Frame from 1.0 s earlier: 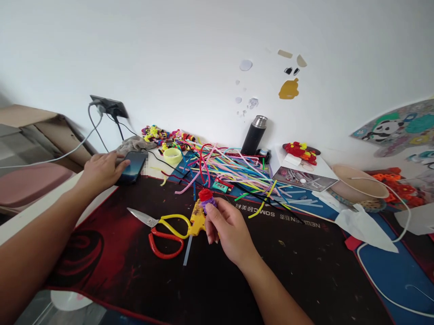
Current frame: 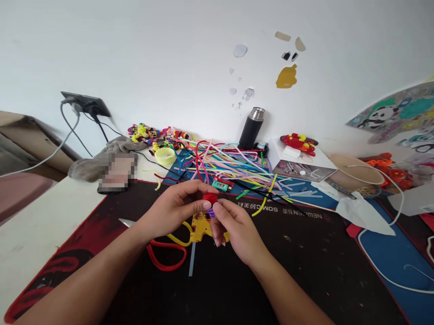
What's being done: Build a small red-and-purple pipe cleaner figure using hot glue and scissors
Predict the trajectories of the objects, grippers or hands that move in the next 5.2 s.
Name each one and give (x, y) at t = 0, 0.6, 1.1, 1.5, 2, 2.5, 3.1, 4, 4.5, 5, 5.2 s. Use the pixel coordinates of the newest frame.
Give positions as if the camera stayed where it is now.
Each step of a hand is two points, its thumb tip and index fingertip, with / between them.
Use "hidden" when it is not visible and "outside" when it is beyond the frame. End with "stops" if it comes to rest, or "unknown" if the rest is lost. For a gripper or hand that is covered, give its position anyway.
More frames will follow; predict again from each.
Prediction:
left hand: (213, 202)/(217, 195) (215, 202)/(216, 196) (214, 201)/(215, 190) (211, 198)/(213, 191) (209, 195)/(210, 187) (215, 200)/(214, 194) (212, 198)/(213, 192) (215, 201)/(215, 193) (207, 207)/(215, 196) (212, 211)/(214, 203) (212, 208)/(213, 202)
right hand: (211, 202)/(208, 218) (213, 201)/(211, 217) (218, 197)/(216, 216) (216, 199)/(223, 228) (212, 203)/(208, 202) (210, 207)/(210, 209) (207, 209)/(210, 211) (217, 195)/(221, 222) (214, 200)/(221, 229) (216, 199)/(224, 229) (216, 198)/(225, 228)

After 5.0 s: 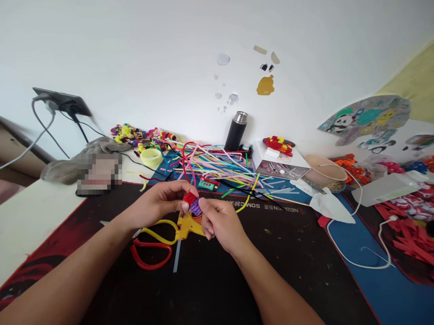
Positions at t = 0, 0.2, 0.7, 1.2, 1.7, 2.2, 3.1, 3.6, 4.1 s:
red-and-purple pipe cleaner figure: (193, 203) (193, 203) (193, 201) (193, 198) (193, 199) (193, 198) (193, 198) (193, 198) (192, 193)
left hand: (195, 207)/(197, 200) (196, 205)/(197, 199) (193, 203)/(198, 196) (191, 197)/(200, 188) (195, 203)/(199, 191) (195, 200)/(197, 190) (192, 195)/(196, 189) (192, 196)/(196, 189) (190, 192)/(193, 187)
right hand: (199, 195)/(207, 224) (199, 195)/(208, 223) (200, 194)/(208, 223) (199, 196)/(200, 219) (199, 196)/(200, 221) (200, 194)/(200, 218) (194, 199)/(192, 216) (200, 195)/(199, 219) (191, 204)/(189, 211)

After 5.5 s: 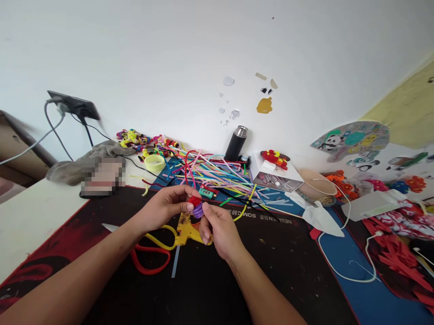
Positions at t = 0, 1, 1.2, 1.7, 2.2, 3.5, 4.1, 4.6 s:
red-and-purple pipe cleaner figure: (197, 208) (196, 207) (197, 207) (198, 204) (193, 207) (192, 208) (192, 205) (203, 196)
left hand: (198, 207)/(198, 200) (197, 205)/(200, 203) (197, 206)/(202, 201) (194, 197)/(202, 194) (197, 204)/(203, 199) (198, 204)/(202, 198) (196, 198)/(198, 198) (197, 194)/(199, 188)
right hand: (203, 201)/(203, 224) (202, 201)/(202, 226) (203, 201)/(200, 223) (204, 200)/(202, 222) (200, 203)/(199, 225) (197, 205)/(198, 224) (196, 206)/(192, 217) (206, 198)/(204, 208)

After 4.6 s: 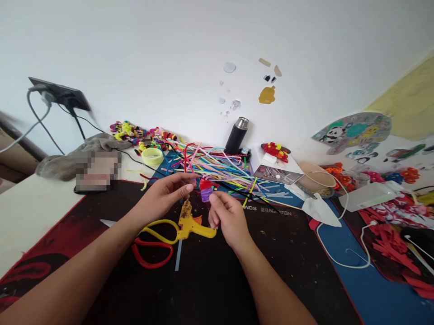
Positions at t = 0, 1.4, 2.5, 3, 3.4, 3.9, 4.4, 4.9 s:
red-and-purple pipe cleaner figure: (206, 190) (221, 219) hidden (215, 219) stops
yellow hot glue gun: (188, 224) (188, 224) (192, 214) (252, 192) (257, 207) (255, 220) (253, 221) (254, 212)
left hand: (199, 188)/(200, 182) (193, 188)/(194, 190) (169, 167)/(172, 162) (193, 190)/(199, 195) (213, 228)/(226, 224) (211, 226)/(219, 225) (212, 225)/(219, 222) (211, 215)/(216, 211)
right hand: (209, 192)/(206, 202) (227, 215)/(230, 228) (195, 228)/(196, 224) (246, 201)/(244, 199) (253, 220)/(254, 215) (253, 230)/(254, 227) (250, 232)/(251, 225) (270, 208)/(265, 208)

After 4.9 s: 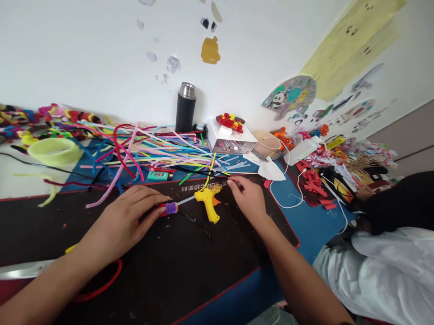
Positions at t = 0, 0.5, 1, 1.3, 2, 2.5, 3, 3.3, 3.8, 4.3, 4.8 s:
yellow hot glue gun: (207, 199) (207, 199) (207, 199) (207, 199) (207, 199) (205, 195) (226, 187) stops
long black pipe cleaner: (200, 173) (205, 173) (226, 175) (207, 154) (23, 193) (38, 195) (36, 195) (53, 186) (54, 185) (43, 193) (11, 207)
left hand: (165, 208)/(172, 202) (160, 205)/(168, 201) (152, 199)/(158, 196) (163, 206)/(167, 206) (115, 179)/(119, 177) (130, 180)/(132, 185) (131, 182)/(131, 186) (127, 179)/(130, 183) (118, 176)/(122, 178) (128, 177)/(131, 180) (148, 188)/(145, 190)
right hand: (230, 181)/(227, 181) (234, 179)/(234, 180) (260, 177)/(260, 182) (224, 179)/(227, 184) (166, 198)/(172, 203) (201, 214)/(199, 209) (217, 201)/(213, 202) (175, 203)/(173, 198) (147, 187)/(149, 188) (150, 187)/(150, 195) (158, 192)/(156, 198)

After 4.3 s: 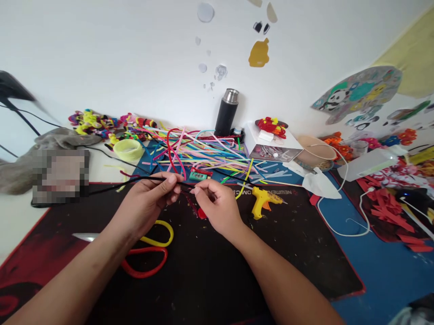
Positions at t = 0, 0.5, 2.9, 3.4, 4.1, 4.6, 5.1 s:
long black pipe cleaner: (123, 182) (108, 192) (160, 191) (158, 192) (142, 186) (188, 187) (191, 194)
left hand: (183, 179)/(182, 180) (197, 191)/(192, 191) unknown
right hand: (196, 188)/(194, 195) (201, 194)/(199, 199) (197, 195)/(195, 200) (197, 196)/(193, 202) (196, 196)/(193, 202) (206, 186)/(199, 191) (200, 195)/(195, 196)

